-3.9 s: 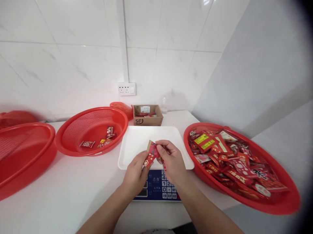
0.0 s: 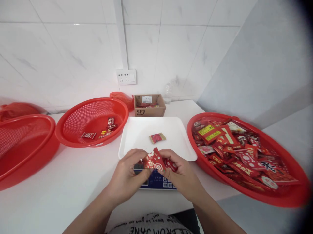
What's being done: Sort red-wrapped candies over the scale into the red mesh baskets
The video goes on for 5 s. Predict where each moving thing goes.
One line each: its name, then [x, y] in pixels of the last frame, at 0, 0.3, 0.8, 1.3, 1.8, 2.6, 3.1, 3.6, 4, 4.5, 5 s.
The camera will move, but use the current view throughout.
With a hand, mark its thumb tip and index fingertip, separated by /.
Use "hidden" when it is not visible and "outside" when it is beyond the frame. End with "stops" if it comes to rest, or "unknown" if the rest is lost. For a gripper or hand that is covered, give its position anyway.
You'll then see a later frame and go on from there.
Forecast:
pink candy with gold-edged wrapper: [157, 138] [157, 138] [157, 138] [157, 138] [157, 138] [157, 138] [157, 138] [157, 138] [157, 138] [158, 141] [171, 154]
dark red candy with gold and white print: [155, 161] [135, 138] [133, 137] stops
red candy with white dots: [171, 165] [179, 156] [176, 155] [162, 159] [165, 169] [166, 163] [165, 159] [159, 160] [137, 143] [141, 142] [141, 142]
left hand: [147, 164]/[150, 161] [134, 142]/[133, 136] [142, 149]/[139, 136] [159, 163]/[164, 156] [158, 161]/[167, 163] [159, 167]/[163, 169] [162, 173]/[158, 156] [153, 166]/[157, 163] [136, 149]/[133, 146] [146, 150]/[144, 143] [163, 161]/[159, 154]
right hand: [158, 167]/[157, 158] [168, 154]/[168, 142] [168, 153]/[165, 142] [168, 158]/[163, 140] [165, 169]/[153, 156] [159, 173]/[158, 163] [158, 163]/[156, 157] [158, 164]/[159, 150] [163, 143]/[157, 135] [165, 141]/[158, 140] [171, 159]/[169, 140]

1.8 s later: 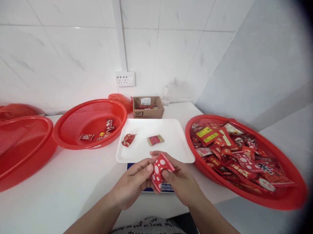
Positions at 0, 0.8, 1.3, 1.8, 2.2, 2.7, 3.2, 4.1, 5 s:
pink candy with gold-edged wrapper: [156, 140] [156, 140] [156, 140] [156, 140] [156, 140] [156, 143] [168, 156] [156, 147] [150, 147]
red candy with white dots: [160, 172] [162, 166] [161, 161] [156, 163] [135, 145] [138, 144] stops
left hand: [155, 164]/[164, 165] [157, 169]/[161, 171] [160, 175]/[156, 158] [151, 168]/[155, 165] [134, 151]/[131, 148] [144, 152]/[142, 144] [160, 164]/[157, 157] [152, 150]/[151, 145] [154, 155]/[155, 146]
right hand: [162, 171]/[151, 158] [157, 175]/[156, 165] [156, 166]/[154, 159] [156, 166]/[157, 152] [161, 144]/[155, 137] [163, 143]/[156, 142] [169, 161]/[167, 142] [191, 159]/[186, 145] [234, 152]/[232, 145]

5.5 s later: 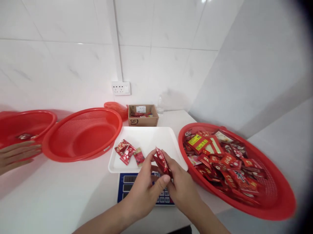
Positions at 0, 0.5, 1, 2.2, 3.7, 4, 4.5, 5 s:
red candy with white dots: [160, 157] [158, 164] [163, 165] [163, 176] [157, 144] stops
shiny red candy with gold lettering: [161, 166] [152, 171] [144, 169] [144, 183] [154, 181] [159, 178] [159, 180] [157, 181]
left hand: [167, 174]/[160, 151] [154, 176]/[157, 155] [153, 174]/[149, 156] [158, 187]/[159, 173] [157, 192]/[161, 174] [158, 193]/[163, 173] [159, 195]/[159, 177] [153, 189]/[150, 175]
right hand: [161, 171]/[159, 151] [158, 171]/[158, 159] [162, 169]/[158, 159] [157, 183]/[156, 169] [150, 185]/[149, 167] [160, 192]/[152, 163] [158, 190]/[153, 176] [152, 193]/[151, 172]

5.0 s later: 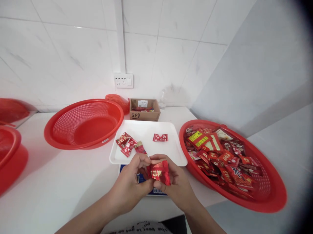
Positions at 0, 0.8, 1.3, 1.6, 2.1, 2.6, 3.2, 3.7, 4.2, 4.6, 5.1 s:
shiny red candy with gold lettering: [159, 173] [160, 152] [155, 154] [154, 149] stops
left hand: [154, 180]/[151, 166] [140, 168]/[142, 162] [128, 148]/[131, 141] [136, 144]/[138, 136] [137, 149]/[140, 141] [117, 168]/[117, 166] [118, 174]/[119, 169] [121, 176]/[123, 171] [121, 176]/[124, 173] [120, 176]/[123, 173] [124, 176]/[128, 174]
right hand: [154, 183]/[153, 164] [158, 154]/[156, 150] [159, 156]/[152, 153] [161, 147]/[155, 140] [164, 145]/[159, 136] [198, 163]/[191, 161] [197, 162]/[191, 165] [200, 170]/[191, 168] [197, 169]/[187, 164] [201, 169]/[190, 161] [212, 156]/[209, 153]

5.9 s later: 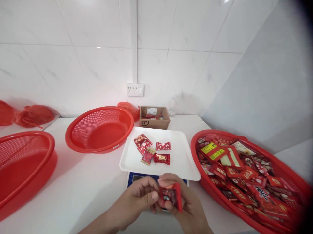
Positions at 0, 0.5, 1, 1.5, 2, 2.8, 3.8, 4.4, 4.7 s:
pink candy with gold-edged wrapper: [148, 156] [148, 156] [148, 156] [148, 156] [150, 156] [109, 125] stops
dark red candy with gold and white print: [140, 140] [141, 139] [118, 141] [94, 144] stops
red candy with white dots: [145, 146] [145, 146] [145, 146] [144, 143] [92, 134] stops
shiny red candy with gold lettering: [162, 159] [162, 159] [162, 159] [162, 159] [162, 159] [162, 159] [164, 159] [100, 132] [100, 132]
red candy with dark picture: [170, 196] [208, 168] [204, 168] [204, 168] [204, 167] [203, 168] [201, 168] [188, 169] [173, 168]
left hand: [160, 192]/[160, 193] [141, 142]/[142, 137] [126, 127]/[125, 122] [141, 145]/[146, 140] [147, 156]/[151, 147] [156, 145]/[158, 139] [164, 162]/[170, 162] [159, 166]/[158, 151] [181, 183]/[178, 168]
right hand: [166, 203]/[161, 187] [202, 165]/[199, 163] [200, 168]/[197, 164] [200, 169]/[198, 165] [199, 168]/[198, 165] [197, 168]/[196, 166] [196, 168]/[195, 165] [185, 168]/[181, 161] [173, 170]/[166, 158]

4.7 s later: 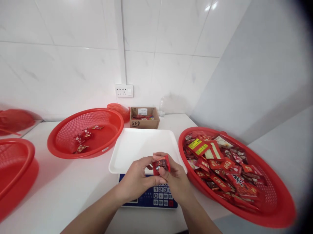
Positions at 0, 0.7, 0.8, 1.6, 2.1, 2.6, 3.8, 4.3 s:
red candy with dark picture: [161, 166] [137, 149] [133, 150] [133, 150] [133, 150] [133, 150] [133, 150] hidden
orange-red candy with yellow lettering: hidden hidden hidden [172, 160] [147, 157] [151, 158] [152, 163] [145, 155]
left hand: [168, 179]/[165, 165] [138, 152]/[138, 143] [139, 152]/[138, 141] [162, 172]/[162, 153] [150, 159]/[152, 162] [152, 163]/[153, 155] [151, 159]/[150, 152] [142, 157]/[145, 150]
right hand: [159, 167]/[154, 157] [203, 165]/[200, 153] [211, 169]/[206, 158] [176, 154]/[173, 156] [150, 165]/[153, 160] [155, 163]/[152, 154] [150, 164]/[148, 160] [196, 165]/[188, 159]

